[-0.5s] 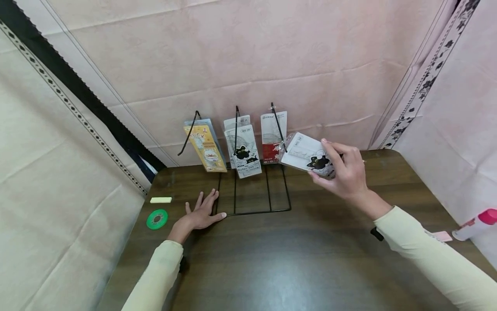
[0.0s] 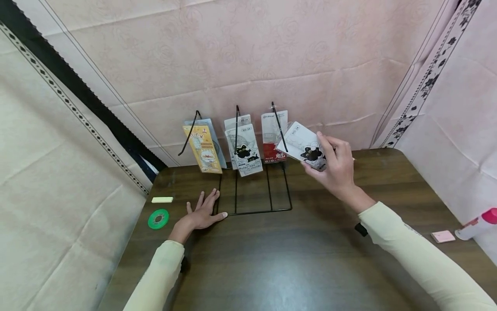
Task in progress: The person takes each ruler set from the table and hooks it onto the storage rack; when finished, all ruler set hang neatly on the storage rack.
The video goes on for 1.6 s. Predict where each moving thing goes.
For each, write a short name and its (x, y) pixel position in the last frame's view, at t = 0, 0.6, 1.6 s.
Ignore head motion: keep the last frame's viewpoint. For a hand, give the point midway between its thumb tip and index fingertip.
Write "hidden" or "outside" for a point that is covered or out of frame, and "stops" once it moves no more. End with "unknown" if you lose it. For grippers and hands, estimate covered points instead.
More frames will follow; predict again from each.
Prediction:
white ruler set packet with black cartoon print: (304, 146) (294, 137) (283, 132)
right hand: (310, 149) (299, 141) (284, 136)

